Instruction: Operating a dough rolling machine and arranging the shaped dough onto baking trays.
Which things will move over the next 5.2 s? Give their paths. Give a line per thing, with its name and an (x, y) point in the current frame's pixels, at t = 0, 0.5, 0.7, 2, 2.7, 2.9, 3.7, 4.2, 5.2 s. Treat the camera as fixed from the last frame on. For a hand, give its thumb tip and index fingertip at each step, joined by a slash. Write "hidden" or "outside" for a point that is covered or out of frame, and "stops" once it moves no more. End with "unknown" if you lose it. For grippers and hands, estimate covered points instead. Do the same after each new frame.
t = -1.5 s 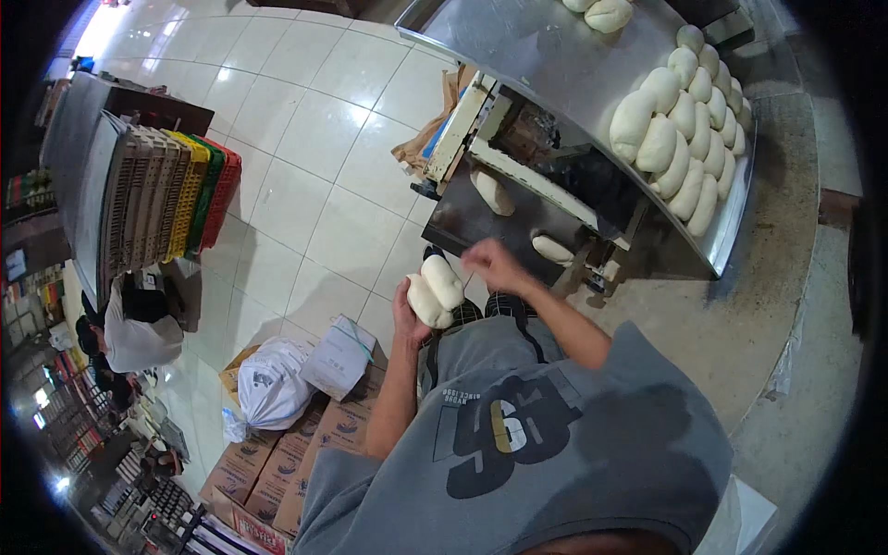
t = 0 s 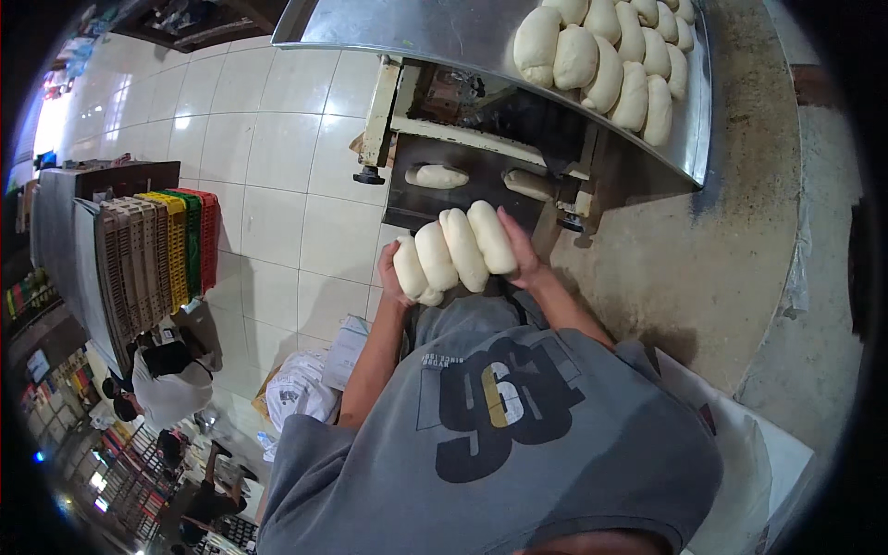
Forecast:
pair of dough rolls: (423, 262) (402, 292) (414, 292) outside stops
dough roll: (463, 250) (437, 284) (453, 288) outside stops
dough roll: (493, 237) (472, 269) (490, 270) outside stops
dough roll: (527, 183) (527, 183) (514, 190) outside stops
dough roll: (438, 176) (438, 176) (438, 176) (438, 176) (396, 270) (391, 289) (397, 268) (394, 261) (380, 298)
dough roll: hidden hidden hidden (431, 160) (426, 185) (423, 190) (418, 253) (415, 250) (397, 285)
dough roll: hidden hidden hidden (520, 197) (520, 197) (520, 197) (498, 214) (439, 245) (423, 276)
left hand: (387, 243)/(423, 234) (391, 267)/(422, 264) (431, 266)/(451, 265) (423, 291)/(423, 294) (368, 254)/(398, 254) (363, 274)/(395, 265) (377, 242)/(412, 233) (372, 238)/(408, 227) (350, 279)/(378, 255)
right hand: (503, 213)/(474, 217) (484, 225)/(476, 194) (521, 206)/(529, 187) (439, 191)/(448, 160) (436, 201)/(434, 167) (430, 207)/(426, 175) (494, 225)/(506, 194) (445, 230)/(439, 211) (510, 214)/(518, 180)

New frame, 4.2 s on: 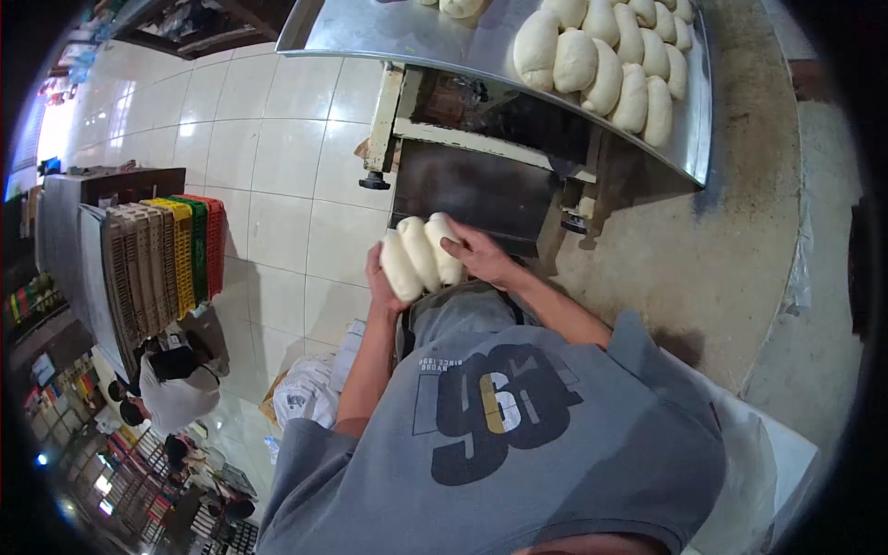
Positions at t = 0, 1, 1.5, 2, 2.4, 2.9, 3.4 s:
dough roll: (400, 265) (386, 302) (389, 302) (344, 314) (305, 256) (314, 21) (314, 21)
dough roll: (420, 254) (403, 289) (404, 286) (368, 310) (322, 248) (343, 20) (343, 20)
dough roll: (444, 248) (429, 279) (428, 274) (387, 296) (350, 251) (378, 22) (378, 22)
dough roll: hidden (512, 201) (441, 244) (403, 277) (405, 228) (422, 27) (422, 27)
dough roll: hidden (431, 179) (431, 179) (427, 184) (431, 194) (458, 27) (458, 27)
metal baking tray: (502, 28) (502, 28) (502, 28) (502, 28) (502, 28) (502, 28) outside
left hand: (377, 243)/(413, 231) (356, 284)/(383, 259) (355, 286)/(381, 262) (331, 286)/(357, 265) (267, 203)/(306, 182) (227, 13)/(226, 17) (314, 45)/(329, 42)
right hand: (449, 234)/(444, 215) (514, 216)/(522, 182) (430, 251)/(431, 214) (432, 198)/(430, 167) (412, 224)/(439, 167) (481, 89)/(487, 90) (563, 108)/(555, 112)

